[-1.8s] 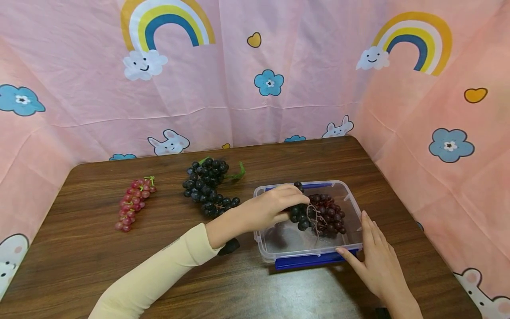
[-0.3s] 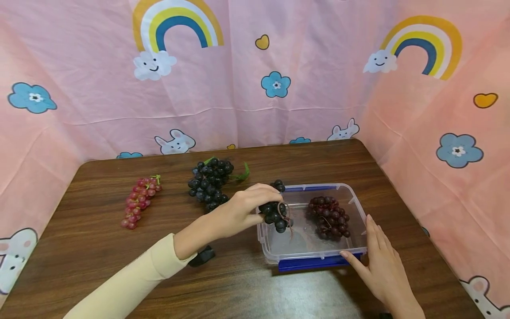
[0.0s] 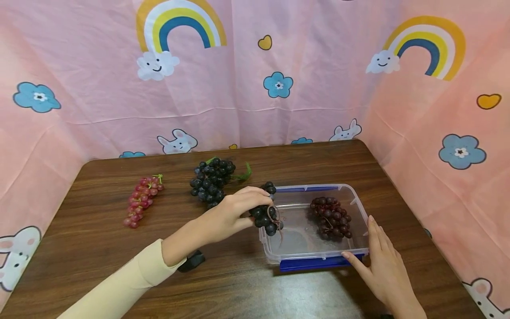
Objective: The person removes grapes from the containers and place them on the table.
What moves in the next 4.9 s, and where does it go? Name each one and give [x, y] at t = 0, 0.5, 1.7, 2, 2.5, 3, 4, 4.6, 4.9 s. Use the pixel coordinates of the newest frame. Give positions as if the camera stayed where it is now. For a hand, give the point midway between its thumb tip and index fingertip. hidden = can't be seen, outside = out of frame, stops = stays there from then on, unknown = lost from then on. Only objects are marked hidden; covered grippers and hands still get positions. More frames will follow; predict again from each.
small bunch of black grapes with brown stem: [265, 212] [237, 215] [161, 237] [147, 244] [133, 254] [133, 262] stops
left hand: [255, 209] [229, 214] [158, 239] [144, 246] [131, 256] [130, 262] [135, 268] stops

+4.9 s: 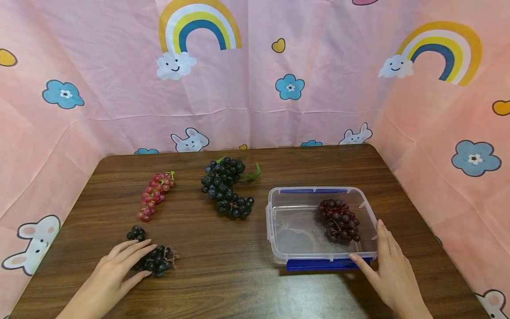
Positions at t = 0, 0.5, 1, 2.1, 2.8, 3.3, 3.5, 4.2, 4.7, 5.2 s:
left hand: [146, 259] [146, 269] [156, 278] [208, 267] [247, 251] [275, 239] [284, 233] [313, 224] [331, 218] [348, 213]

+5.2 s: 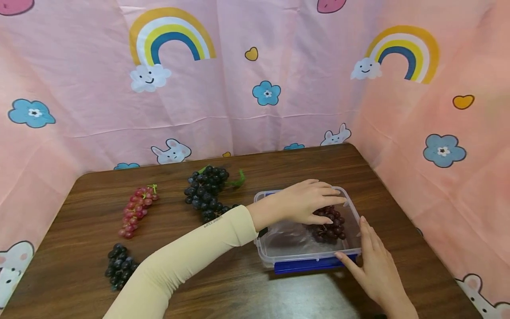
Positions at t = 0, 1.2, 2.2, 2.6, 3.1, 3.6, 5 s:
bunch of dark red grapes: [327, 223] [328, 223] [328, 225] [329, 224] [331, 222] [331, 216] [305, 206]
left hand: [330, 212] [321, 223] [321, 223] [321, 221] [322, 220] [321, 215] [295, 203]

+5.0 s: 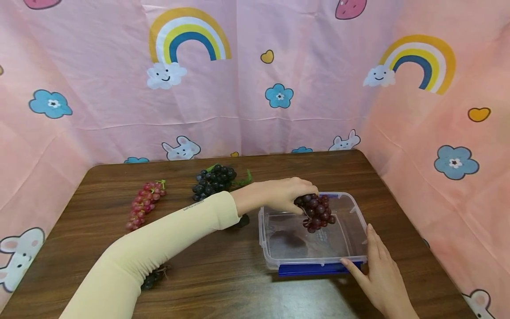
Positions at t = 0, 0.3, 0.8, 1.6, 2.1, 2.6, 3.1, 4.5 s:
bunch of dark red grapes: [314, 210] [307, 209] [288, 207] [253, 207] [237, 217] [236, 237] [235, 248] [228, 252]
left hand: [304, 206] [298, 206] [279, 205] [245, 205] [228, 216] [227, 234] [226, 245] [221, 252]

